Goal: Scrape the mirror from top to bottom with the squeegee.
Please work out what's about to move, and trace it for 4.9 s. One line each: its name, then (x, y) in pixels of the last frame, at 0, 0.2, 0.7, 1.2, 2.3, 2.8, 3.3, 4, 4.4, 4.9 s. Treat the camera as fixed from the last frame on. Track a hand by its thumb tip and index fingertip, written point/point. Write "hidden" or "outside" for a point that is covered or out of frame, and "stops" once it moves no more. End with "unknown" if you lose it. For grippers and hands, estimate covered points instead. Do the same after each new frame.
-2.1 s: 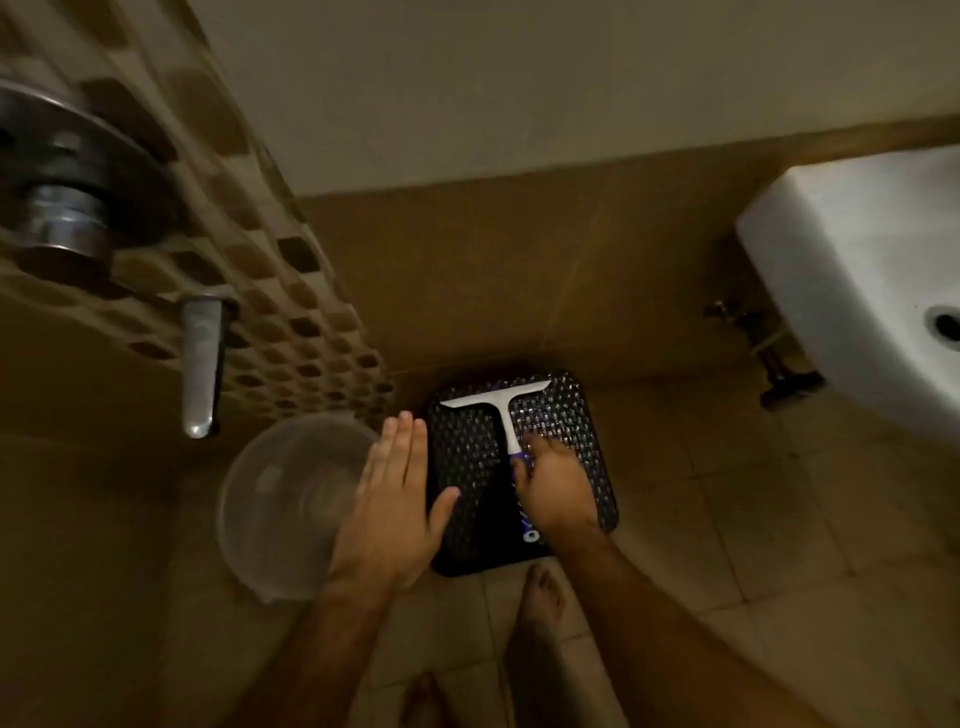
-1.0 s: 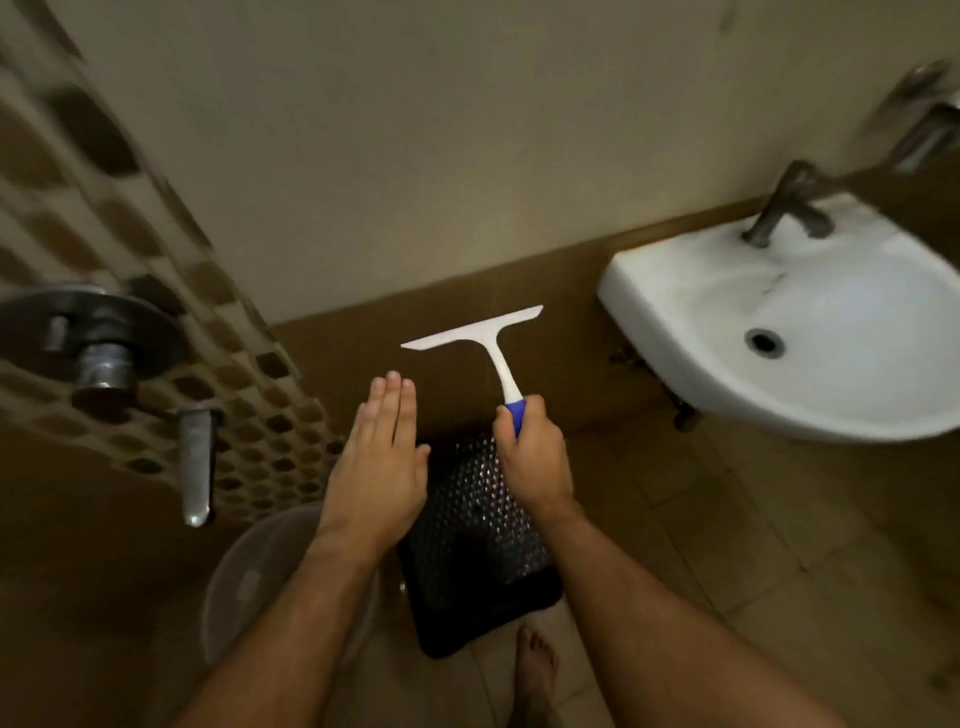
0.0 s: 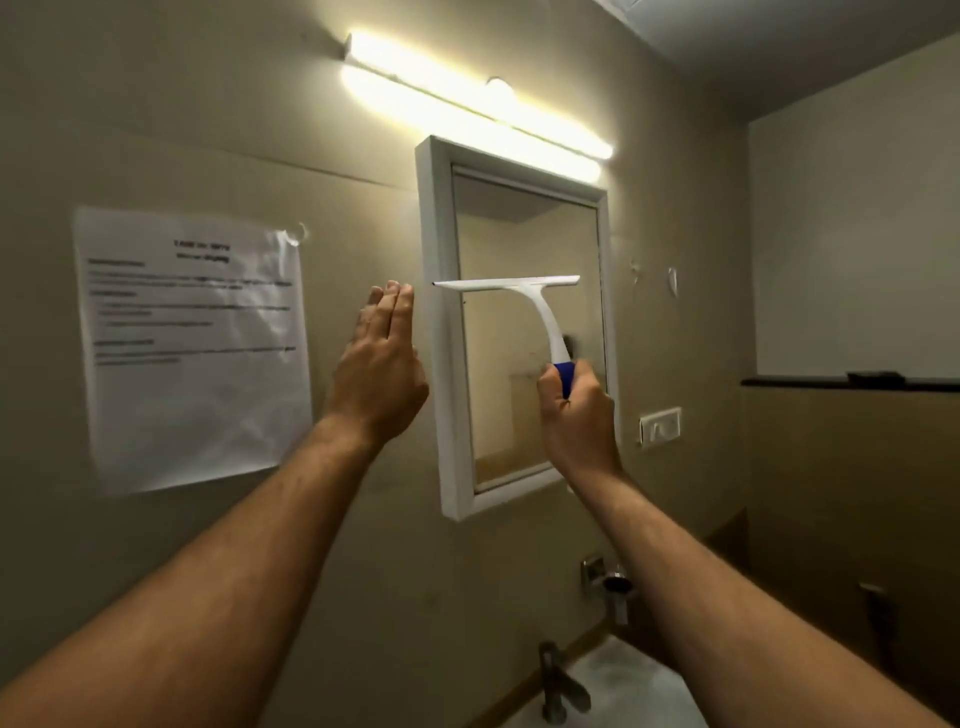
white squeegee with blue handle: (559, 353) (565, 290) (545, 236) (542, 281) (542, 293) (545, 296) (546, 267) (550, 316) (550, 289) (554, 348)
left hand: (403, 348)/(402, 282) (426, 276)/(429, 217) (464, 239)/(434, 207) (447, 242)/(429, 214) (442, 257)/(423, 228) (436, 259)/(428, 253) (435, 258)/(437, 278) (443, 258)/(439, 276) (444, 258)/(441, 273) (442, 261)/(441, 283)
right hand: (548, 366)/(543, 382) (568, 290)/(550, 303) (548, 239)/(532, 245) (542, 282)/(527, 287) (542, 293)/(526, 299) (546, 297)/(531, 298) (547, 268)/(533, 268) (551, 321)/(535, 323) (549, 292)/(534, 309) (561, 349)/(539, 381)

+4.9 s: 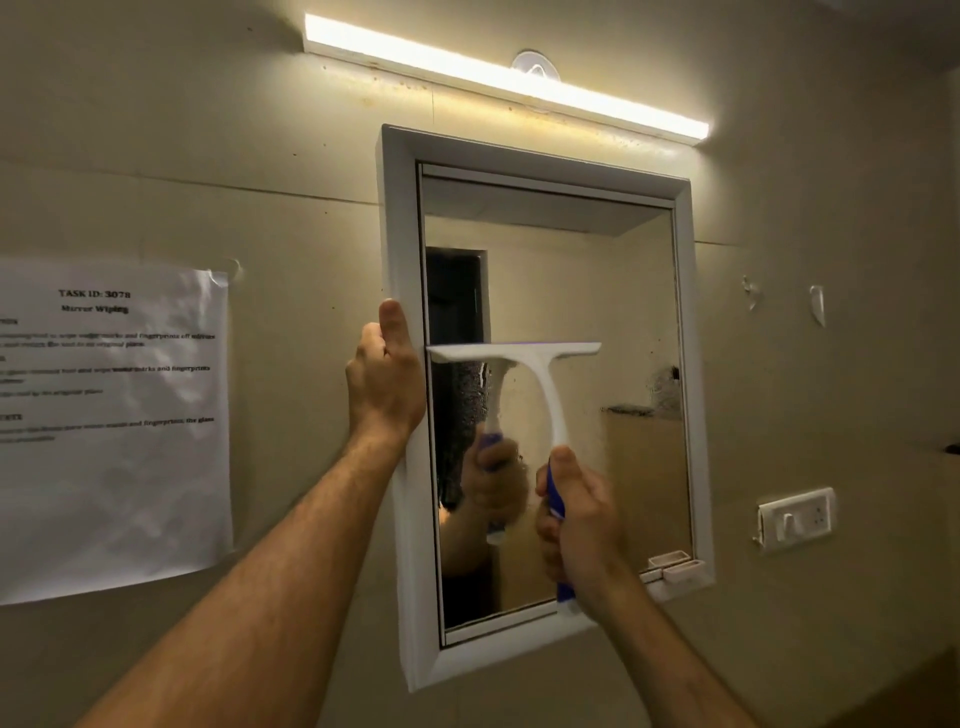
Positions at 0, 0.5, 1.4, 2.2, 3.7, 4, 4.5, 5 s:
white squeegee with blue handle: (559, 438) (558, 465) (554, 362) (548, 295) (556, 476) (561, 455) (566, 445) (569, 489)
left hand: (385, 302)/(402, 331) (387, 301)/(411, 337) (384, 275)/(408, 305) (376, 220)/(415, 272) (377, 349)/(414, 393) (378, 355)/(410, 393) (380, 353)/(413, 397) (382, 357)/(412, 401)
right hand: (564, 446)/(536, 491) (559, 476)/(534, 516) (565, 373)/(532, 408) (563, 299)/(514, 333) (561, 486)/(530, 516) (569, 466)/(537, 496) (571, 454)/(542, 488) (576, 499)/(545, 532)

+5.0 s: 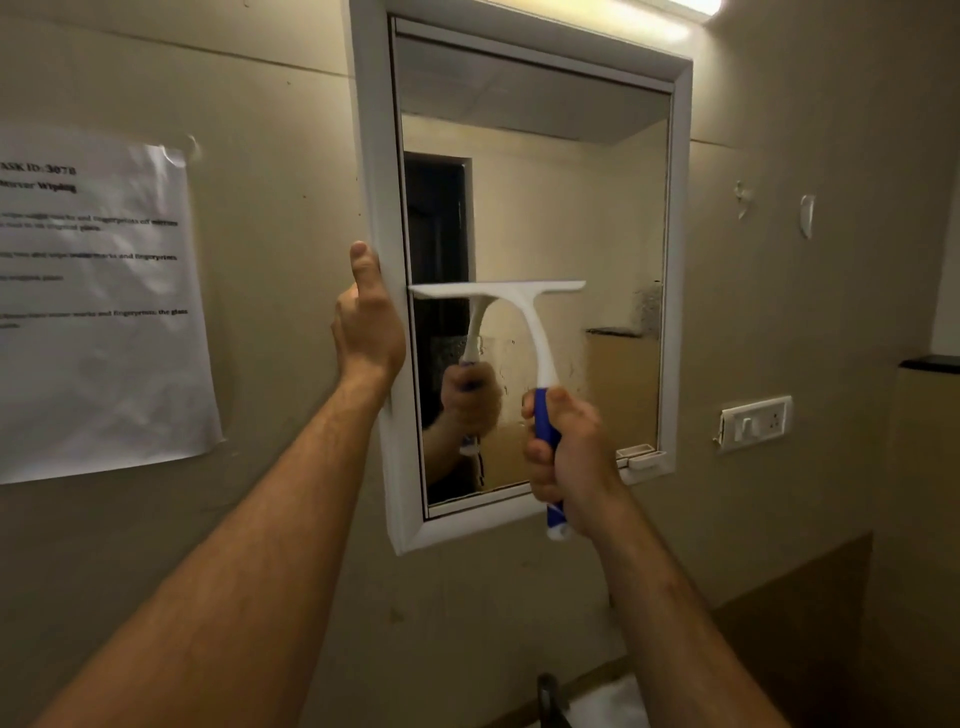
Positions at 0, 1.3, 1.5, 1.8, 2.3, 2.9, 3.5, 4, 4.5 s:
white squeegee with blue handle: (546, 377) (538, 331) (538, 278) (535, 134) (531, 269) (542, 384) (547, 408) (543, 397) (532, 381)
left hand: (359, 243)/(392, 291) (362, 242)/(393, 304) (365, 242)/(391, 313) (364, 244)/(397, 309) (365, 242)/(404, 305) (363, 245)/(397, 305) (354, 247)/(402, 305) (354, 249)/(396, 309) (356, 249)/(393, 309)
right hand: (553, 386)/(522, 416) (540, 340)/(512, 369) (537, 291)/(503, 320) (537, 153)/(513, 184) (531, 282)/(490, 305) (547, 389)/(513, 422) (550, 420)/(520, 443) (563, 384)/(524, 447) (551, 370)/(515, 431)

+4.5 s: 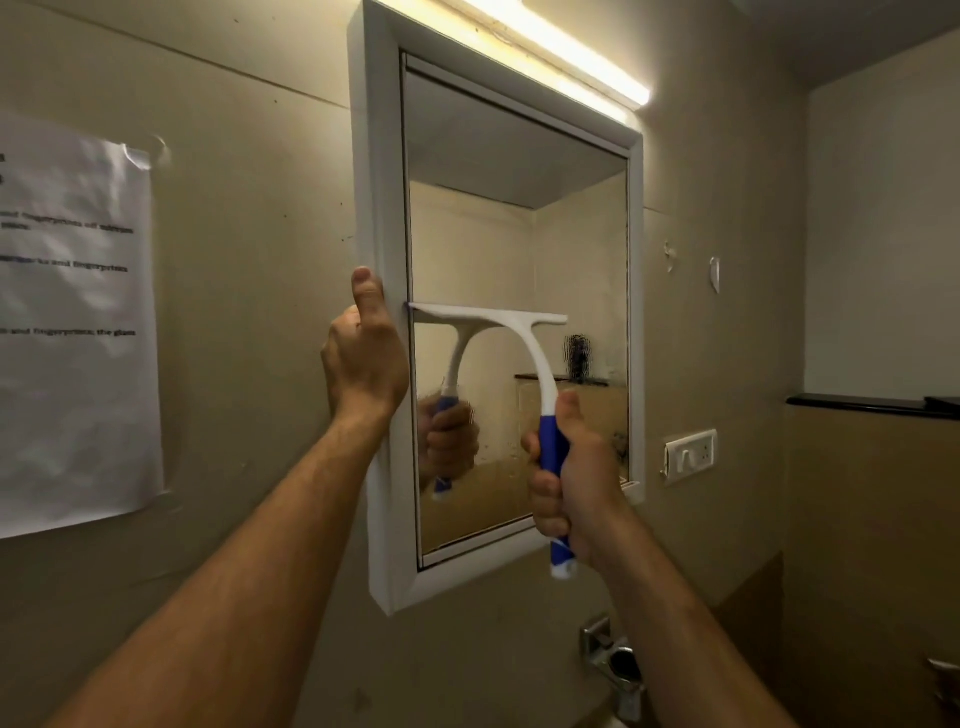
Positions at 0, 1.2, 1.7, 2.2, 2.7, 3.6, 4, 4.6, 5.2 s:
white squeegee with blue handle: (549, 405) (560, 444) (554, 492) (563, 573) (562, 573) (575, 587) (580, 614) (553, 441) (550, 277)
left hand: (360, 268)/(393, 334) (360, 269)/(394, 332) (352, 322)/(384, 376) (346, 344)/(388, 393) (345, 348)/(384, 392) (349, 344)/(383, 397) (351, 286)/(361, 307) (351, 148)/(358, 179) (373, 92)/(383, 175)
right hand: (569, 394)/(532, 458) (578, 432)/(540, 499) (572, 484)/(529, 548) (578, 566)/(546, 629) (579, 561)/(545, 630) (589, 573)/(561, 642) (596, 600)/(564, 671) (575, 426)/(535, 489) (561, 290)/(529, 309)

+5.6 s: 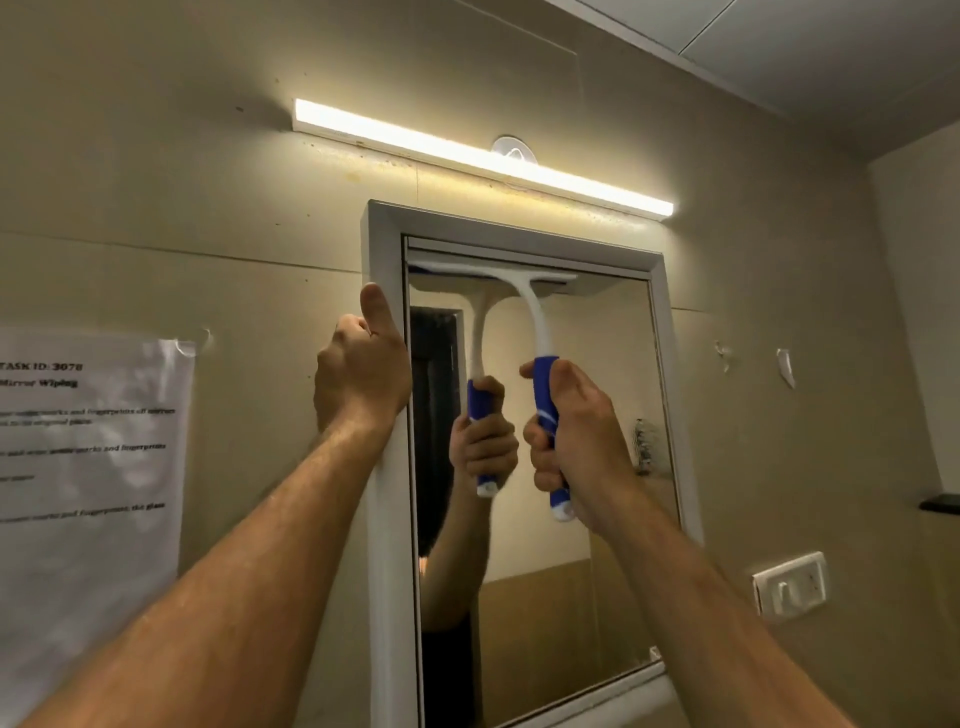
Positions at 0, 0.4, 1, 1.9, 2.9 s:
white squeegee with blue handle: (543, 347) (551, 363) (552, 387) (617, 429) (636, 359)
right hand: (560, 364)/(522, 378) (566, 372)/(526, 408) (565, 396)/(528, 425) (631, 437)/(596, 473) (653, 368)/(617, 403)

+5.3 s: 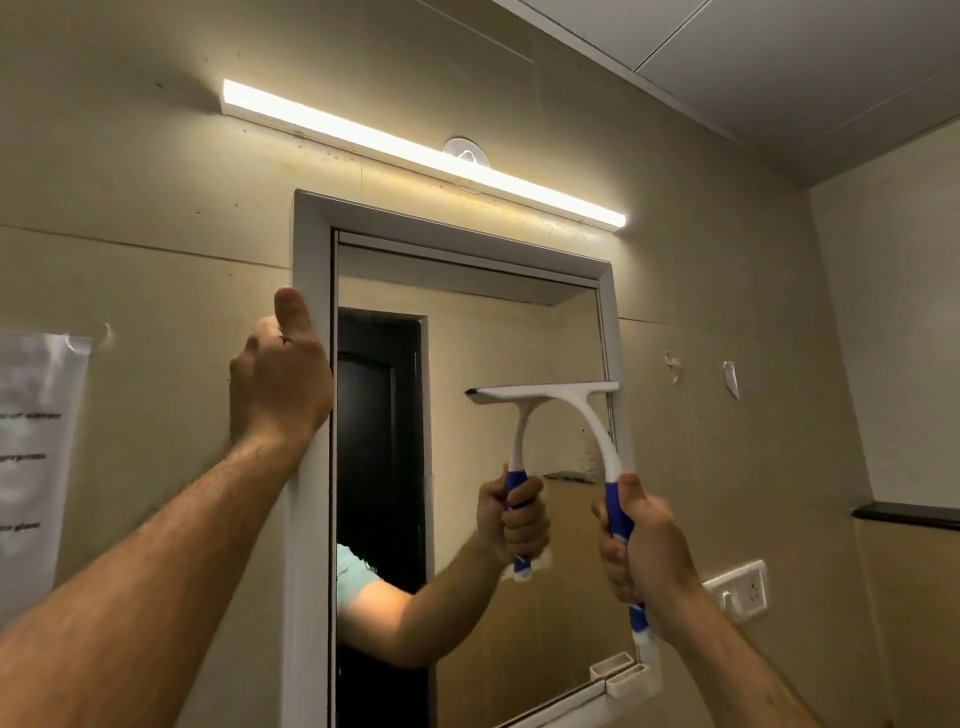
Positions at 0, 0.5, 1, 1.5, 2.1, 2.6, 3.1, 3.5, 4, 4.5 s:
white squeegee with blue handle: (614, 471) (609, 503) (581, 355) (598, 431) (611, 495) (619, 568) (614, 564) (602, 373) (607, 433) (597, 454)
right hand: (624, 468)/(598, 520) (618, 500)/(591, 551) (594, 353)/(567, 396) (607, 428)/(582, 473) (624, 493)/(593, 543) (631, 572)/(600, 623) (629, 563)/(600, 619) (620, 370)/(591, 419) (622, 430)/(591, 480) (610, 453)/(577, 503)

